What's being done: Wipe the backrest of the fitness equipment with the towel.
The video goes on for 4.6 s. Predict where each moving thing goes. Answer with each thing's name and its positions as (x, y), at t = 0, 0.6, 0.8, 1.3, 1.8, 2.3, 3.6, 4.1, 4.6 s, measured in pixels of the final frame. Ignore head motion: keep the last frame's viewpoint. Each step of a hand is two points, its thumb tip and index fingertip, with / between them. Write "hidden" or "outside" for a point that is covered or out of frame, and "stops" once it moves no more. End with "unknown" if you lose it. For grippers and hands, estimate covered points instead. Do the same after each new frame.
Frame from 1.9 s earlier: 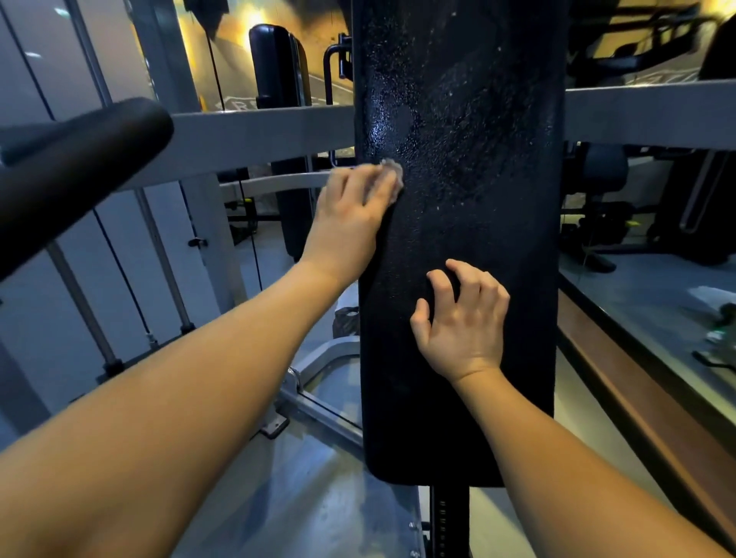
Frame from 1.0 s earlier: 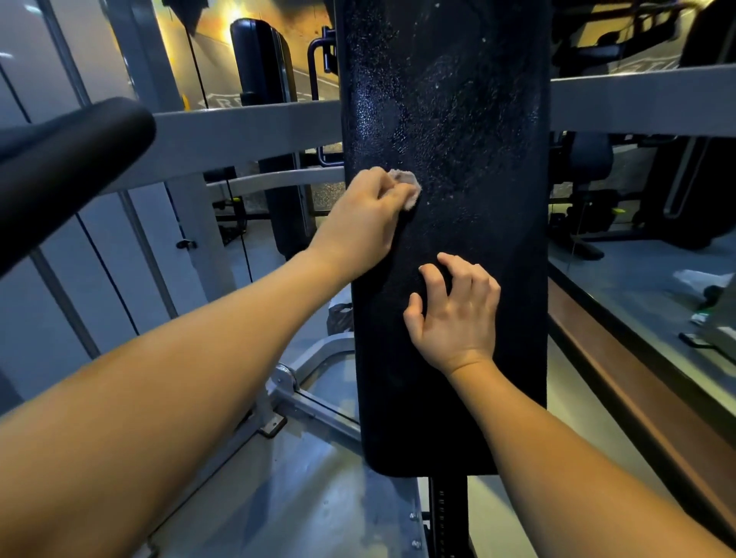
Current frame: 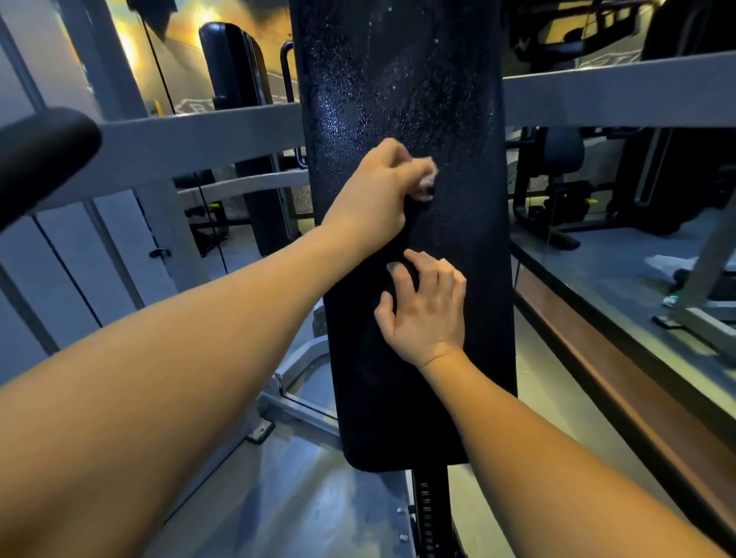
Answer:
small beige towel: (427, 179) (427, 187) (396, 227) (387, 239) (364, 239) (354, 225) (461, 145) (370, 160) (394, 229)
left hand: (391, 198)/(417, 187) (403, 204)/(420, 193) (369, 246)/(386, 225) (349, 255)/(387, 233) (357, 244)/(367, 241) (318, 226)/(333, 207) (372, 240)/(361, 210) stops
right hand: (389, 290)/(400, 262) (390, 292)/(400, 264) (390, 293)/(401, 265) (395, 310)/(405, 278) (370, 248)/(376, 225) (357, 238)/(368, 227) (466, 150)/(478, 142) (378, 168)/(381, 152) (402, 238)/(407, 223)

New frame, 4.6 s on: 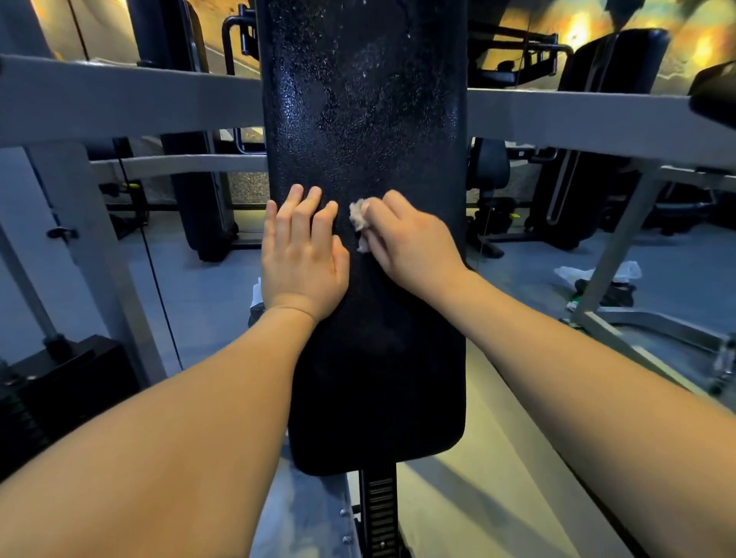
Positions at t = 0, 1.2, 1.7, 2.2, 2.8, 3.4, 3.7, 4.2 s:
small beige towel: (359, 221) (392, 236) (465, 177) (470, 199) (469, 324) (469, 193) (465, 130) (386, 153)
right hand: (367, 231)/(371, 216) (415, 235)/(402, 219) (481, 166)/(464, 179) (461, 209)/(457, 219) (459, 286)/(452, 306) (487, 193)/(476, 208) (479, 127)/(486, 137) (387, 164)/(401, 151)

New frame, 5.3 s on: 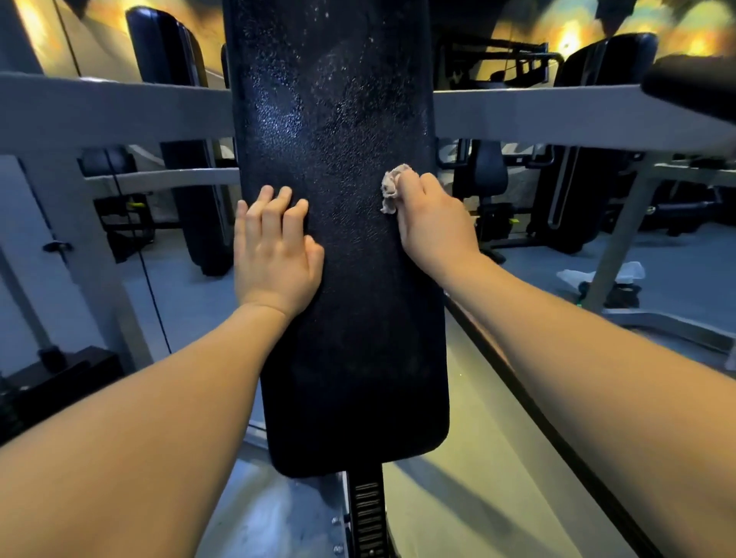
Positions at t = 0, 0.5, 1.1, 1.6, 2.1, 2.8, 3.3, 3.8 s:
small beige towel: (392, 189) (357, 214) (376, 218) outside hidden outside outside outside
left hand: (303, 237)/(294, 202) (301, 238)/(296, 206) (371, 228)/(371, 217) outside unknown
right hand: (401, 207)/(403, 186) (377, 237)/(369, 217) (387, 198)/(390, 215) outside unknown

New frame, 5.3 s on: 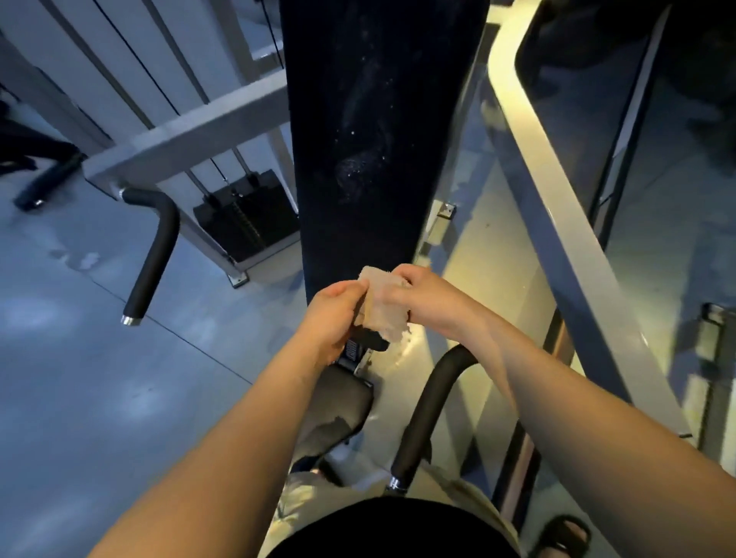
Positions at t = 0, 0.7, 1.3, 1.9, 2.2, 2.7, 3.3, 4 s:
small beige towel: (383, 304) (419, 238) (401, 240) (398, 229) (399, 200) (409, 192) (396, 228) (410, 181)
left hand: (364, 283)/(376, 290) (376, 268)/(384, 271) (386, 241)/(388, 244) (399, 233)/(397, 225) (404, 209)/(398, 195) (409, 219)/(413, 198) (397, 252)/(414, 237) (410, 202)/(417, 182)
right hand: (376, 294)/(383, 292) (433, 221)/(433, 224) (424, 230)/(423, 222) (420, 177)/(439, 176) (418, 179)/(433, 185) (423, 145)/(440, 150) (425, 145)/(437, 139) (430, 147)/(447, 137)

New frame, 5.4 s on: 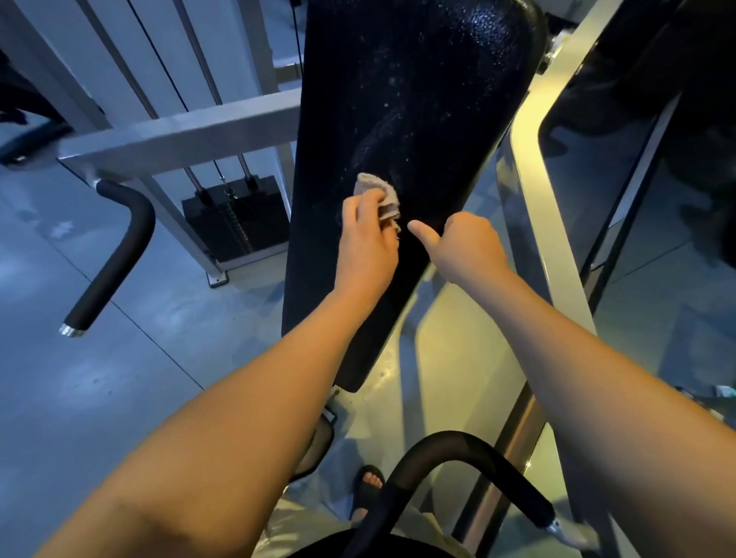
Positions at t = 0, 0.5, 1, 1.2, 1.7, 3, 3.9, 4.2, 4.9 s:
small beige towel: (379, 198) (399, 187) (386, 202) (368, 247) (371, 265) (334, 191) (349, 199) (381, 230) (327, 199)
left hand: (383, 225)/(382, 201) (391, 214)/(402, 193) (379, 236)/(387, 209) (365, 273)/(371, 248) (378, 274)/(375, 266) (329, 203)/(333, 183) (338, 208)/(347, 188) (371, 244)/(385, 241) (325, 209)/(331, 198)
right hand: (414, 218)/(449, 251) (415, 221)/(447, 251) (413, 221)/(444, 252) (413, 223)/(444, 253) (415, 223)/(448, 254) (416, 223)/(449, 259) (418, 222)/(448, 257) (424, 230)/(439, 252) (379, 215)/(400, 238)

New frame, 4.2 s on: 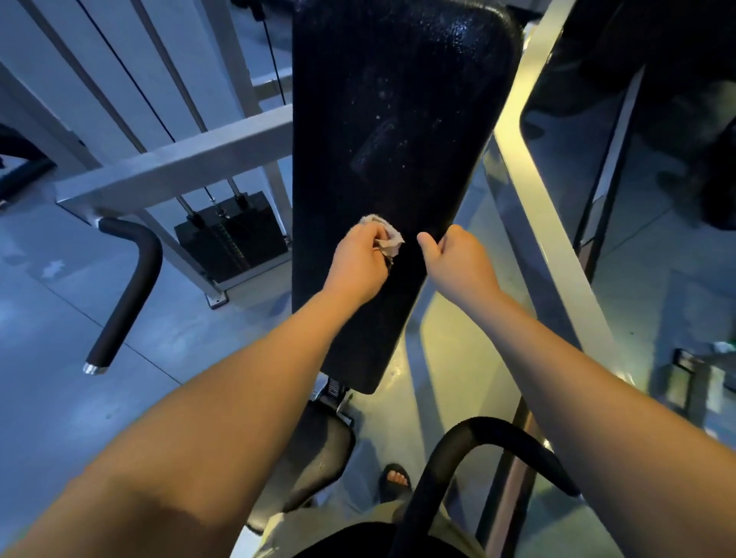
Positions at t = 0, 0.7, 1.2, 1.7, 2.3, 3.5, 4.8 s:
small beige towel: (385, 235) (329, 210) (319, 212) (332, 232) (295, 202) (292, 187) (305, 139)
left hand: (377, 249)/(390, 245) (328, 221)/(333, 210) (315, 213)/(316, 211) (327, 241)/(326, 222) (292, 209)/(294, 204) (290, 182)/(301, 184) (298, 151)/(281, 120)
right hand: (426, 230)/(442, 248) (380, 220)/(404, 240) (380, 223)/(400, 236) (378, 222)/(399, 238) (371, 221)/(398, 239) (354, 215)/(397, 236) (355, 215)/(395, 238)

